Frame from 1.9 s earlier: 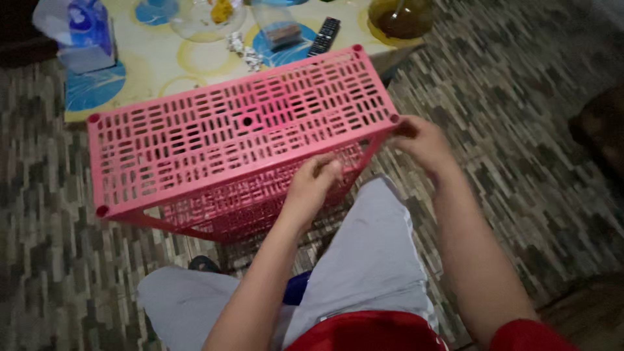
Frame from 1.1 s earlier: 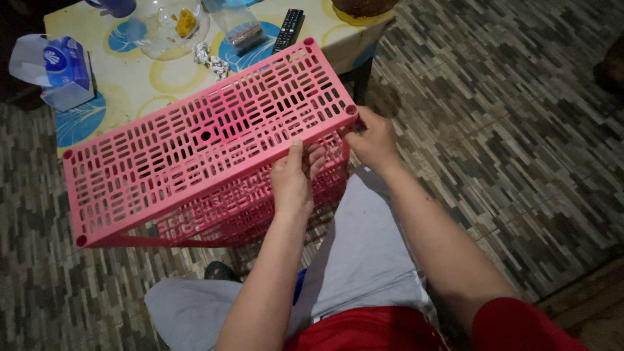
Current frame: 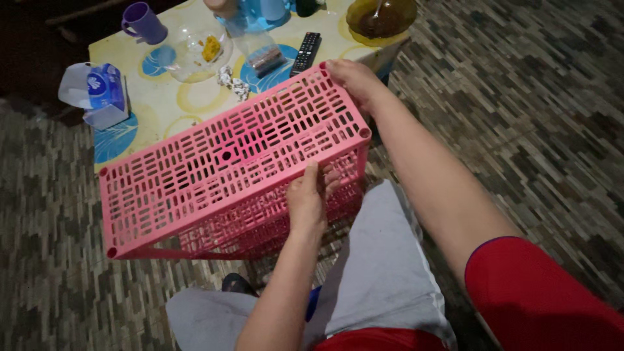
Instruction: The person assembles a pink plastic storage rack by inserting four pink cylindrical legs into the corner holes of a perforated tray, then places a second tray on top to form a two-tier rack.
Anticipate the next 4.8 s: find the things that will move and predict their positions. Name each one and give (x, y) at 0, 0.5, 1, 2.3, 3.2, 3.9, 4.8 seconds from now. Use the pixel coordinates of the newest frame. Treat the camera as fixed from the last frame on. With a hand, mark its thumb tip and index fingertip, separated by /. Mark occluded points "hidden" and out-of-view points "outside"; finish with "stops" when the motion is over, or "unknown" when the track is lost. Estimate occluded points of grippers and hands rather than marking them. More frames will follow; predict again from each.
pink plastic storage rack: (230, 164) (230, 165) (225, 165) (226, 167) (220, 171) (217, 170) (219, 163)
left hand: (310, 163)/(325, 167) (312, 163)/(328, 167) (312, 164)/(327, 167) (314, 164)/(329, 166) (338, 179)/(337, 146) (334, 181)/(334, 146) (332, 154)/(322, 115)
right hand: (330, 62)/(322, 68) (333, 67)/(324, 69) (323, 102)/(340, 57) (376, 20)/(380, 54) (367, 58)/(378, 88) (348, 74)/(363, 98) (309, 46)/(320, 64)

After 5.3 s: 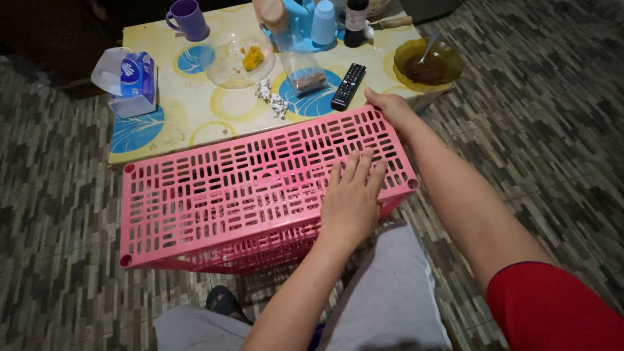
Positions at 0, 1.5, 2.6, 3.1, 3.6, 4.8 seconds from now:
pink plastic storage rack: (266, 182) (267, 180) (263, 187) (264, 186) (260, 192) (296, 200)
left hand: (376, 194)/(380, 158) (374, 192)/(379, 159) (368, 188)/(374, 157) (368, 188)/(375, 158) (352, 211)/(349, 181) (198, 315)/(211, 300)
right hand: (369, 90)/(367, 111) (391, 104)/(376, 98) (346, 95)/(338, 85) (345, 48)/(347, 51) (364, 96)/(371, 82) (433, 117)/(413, 112)

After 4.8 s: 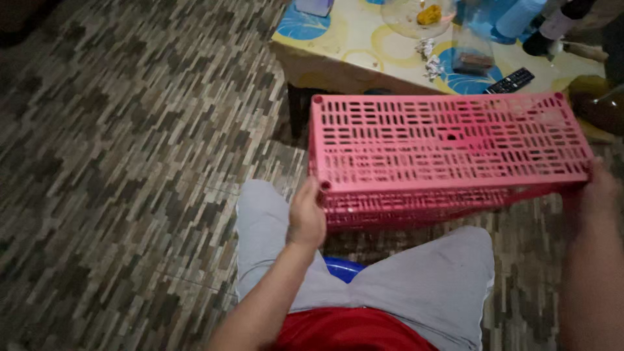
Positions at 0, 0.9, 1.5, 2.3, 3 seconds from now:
pink plastic storage rack: (451, 146) (404, 133) (398, 130) (412, 125) (435, 137)
left hand: (312, 184)/(325, 181) (320, 123)/(317, 110) (321, 117)/(322, 121) (330, 113)/(331, 115) (314, 141)/(304, 129)
right hand: (601, 158)/(578, 144) (295, 90)/(314, 101) (277, 64)/(291, 63) (263, 75)/(280, 70) (353, 123)/(355, 117)

